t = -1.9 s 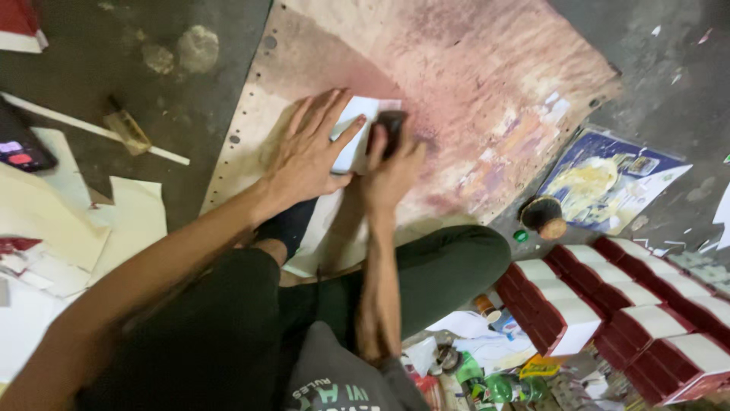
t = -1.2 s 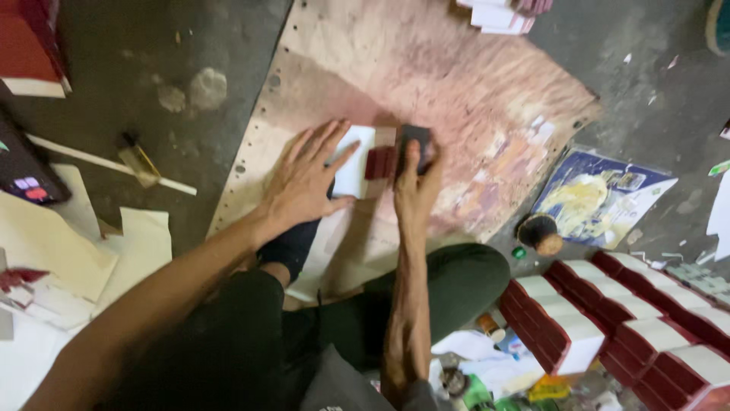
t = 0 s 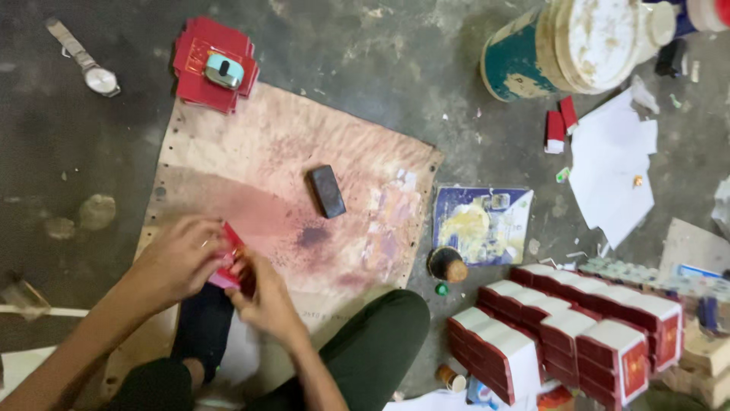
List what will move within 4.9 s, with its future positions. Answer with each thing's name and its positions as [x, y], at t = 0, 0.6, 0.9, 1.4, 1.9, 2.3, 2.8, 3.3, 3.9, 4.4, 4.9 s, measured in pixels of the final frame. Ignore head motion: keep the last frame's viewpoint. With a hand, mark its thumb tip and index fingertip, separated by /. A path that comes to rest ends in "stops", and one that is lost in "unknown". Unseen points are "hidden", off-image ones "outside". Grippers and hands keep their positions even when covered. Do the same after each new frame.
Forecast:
stack of red and white box blanks: [229, 258] [235, 237] [270, 227] [273, 228] [271, 229] [269, 228] [267, 231] [274, 231] [276, 228] [270, 258] [241, 271]
left hand: [227, 264]/[232, 244] [247, 263]/[230, 229] [49, 302]/outside outside outside outside outside [84, 293]/[6, 285] [255, 249]/[252, 226] [246, 260]/[259, 236] [214, 288]/[240, 257]
right hand: [239, 282]/[253, 245] [241, 258]/[248, 233] [274, 228]/[296, 202] [275, 231]/[300, 203] [270, 229]/[293, 202] [270, 227]/[292, 201] [268, 229]/[287, 203] [288, 230]/[295, 212] [285, 245]/[315, 218] [288, 259]/[292, 242] [265, 300]/[264, 239]

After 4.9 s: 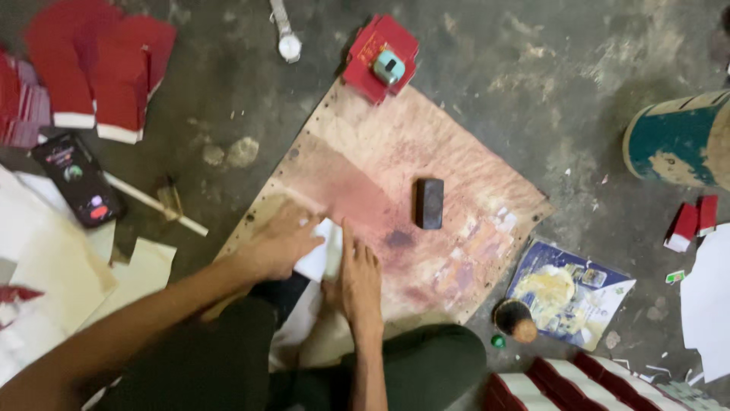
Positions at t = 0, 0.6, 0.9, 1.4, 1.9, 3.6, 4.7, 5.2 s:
stack of red and white box blanks: [321, 250] [331, 250] [365, 231] [342, 224] [339, 228] hidden [349, 227] [347, 230]
left hand: [293, 255]/[324, 237] [300, 268]/[322, 248] [336, 249]/[351, 228] [349, 246]/[344, 231] [329, 235]/[326, 226] unknown
right hand: [329, 284]/[351, 229] [361, 257]/[362, 253] [375, 246]/[382, 248] [347, 249]/[351, 245] [332, 251]/[346, 229] [476, 294]/[478, 272] [356, 252]/[371, 242] [415, 237]/[424, 233]

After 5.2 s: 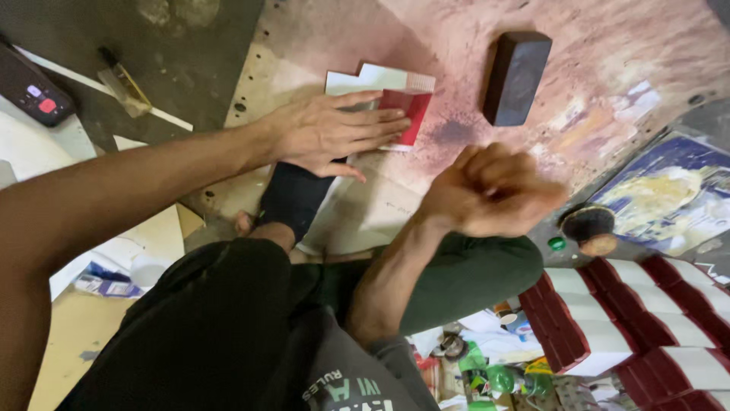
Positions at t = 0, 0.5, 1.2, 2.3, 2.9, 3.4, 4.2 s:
dark rectangular block: [517, 78] [525, 74] [442, 124] [520, 86] stops
stack of red and white box blanks: [382, 106] [388, 102] [390, 99] [368, 156] [346, 146] [341, 146] [392, 107]
left hand: [361, 181]/[401, 131] [367, 174]/[390, 129] [364, 169]/[386, 121] [379, 151]/[398, 118] [295, 147]/[323, 129] [301, 153]/[341, 140] [367, 144]/[368, 113]
right hand: [486, 137]/[502, 127] [490, 75]/[545, 66] [431, 117]/[472, 101] [395, 149]/[403, 128] [355, 184]/[396, 121] [349, 188]/[400, 129] [402, 141]/[407, 130]

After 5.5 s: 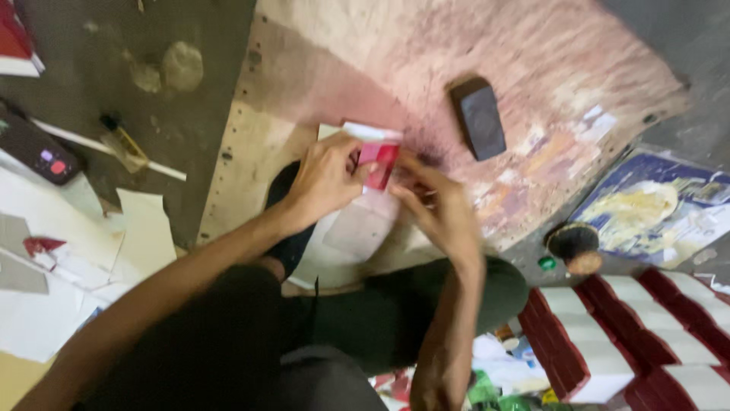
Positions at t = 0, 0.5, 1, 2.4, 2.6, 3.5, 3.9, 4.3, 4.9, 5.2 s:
dark rectangular block: [479, 119] [479, 119] [479, 119] [479, 119] [479, 119] [415, 166] [390, 148] [402, 138] [497, 100] [497, 100]
stack of red and white box blanks: [366, 156] [368, 155] [384, 146] [365, 148] [364, 149] [374, 143] [360, 136] [359, 150] [363, 149] [410, 123]
left hand: [371, 166]/[368, 147] [372, 164]/[367, 144] [383, 155]/[373, 137] [340, 222]/[377, 170] [343, 220]/[371, 167] [353, 210]/[367, 167] [343, 208]/[360, 163] [350, 183]/[341, 135] [377, 185]/[359, 128] [387, 118]/[392, 74]
right hand: [402, 189]/[408, 158] [488, 201]/[510, 193] [541, 265]/[546, 255] [437, 157]/[461, 142] [470, 182]/[493, 172] [408, 155]/[445, 141] [404, 149]/[435, 134] [403, 139]/[434, 124] [371, 185]/[406, 159] [454, 125]/[479, 98]

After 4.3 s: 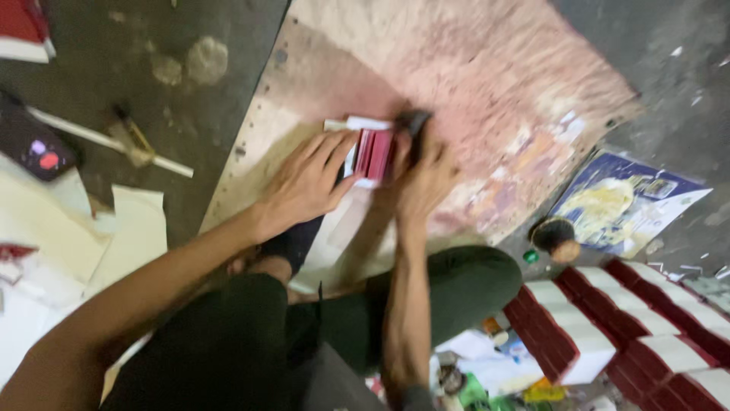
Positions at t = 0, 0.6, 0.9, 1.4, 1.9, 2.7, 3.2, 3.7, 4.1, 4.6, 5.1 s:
dark rectangular block: [412, 135] [503, 96] stops
stack of red and white box blanks: [363, 152] [365, 152] [413, 126] outside stops
stack of red and white box blanks: hidden hidden outside outside outside [366, 105] [395, 154] [396, 162] [333, 174] [331, 168] [383, 151]
left hand: [359, 180]/[351, 134] [385, 180]/[365, 130] [403, 114]/[407, 75] outside outside [365, 117]/[359, 98] [379, 163]/[400, 148] [365, 160]/[378, 142] [287, 184]/[329, 168] [298, 166]/[327, 161] [336, 174]/[358, 154]
right hand: [403, 142]/[434, 126] [374, 184]/[408, 159] [453, 126]/[475, 102] outside outside [371, 157]/[394, 136] [422, 149]/[457, 122] [390, 174]/[434, 160] [357, 196]/[380, 152] [355, 198]/[374, 140] [395, 165]/[396, 165]

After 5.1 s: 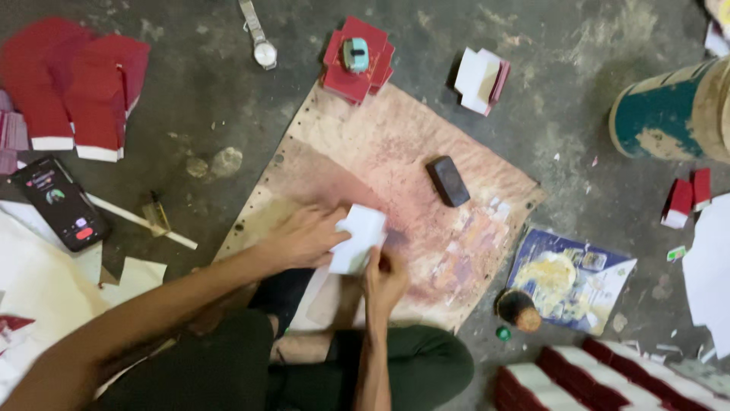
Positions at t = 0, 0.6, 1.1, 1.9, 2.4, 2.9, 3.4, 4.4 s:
left hand: [317, 256]/[336, 240] [351, 251]/[345, 236] [359, 242]/[359, 221] [344, 286]/[377, 255] [347, 284]/[379, 251] [340, 317]/[376, 263] [329, 319]/[368, 273] [348, 278]/[381, 236]
right hand: [368, 250]/[369, 252] [350, 254]/[353, 248] [345, 257]/[357, 236] [418, 248]/[444, 231] [428, 236]/[451, 231] [480, 247]/[494, 247] [424, 233]/[424, 230] [422, 222]/[460, 212]

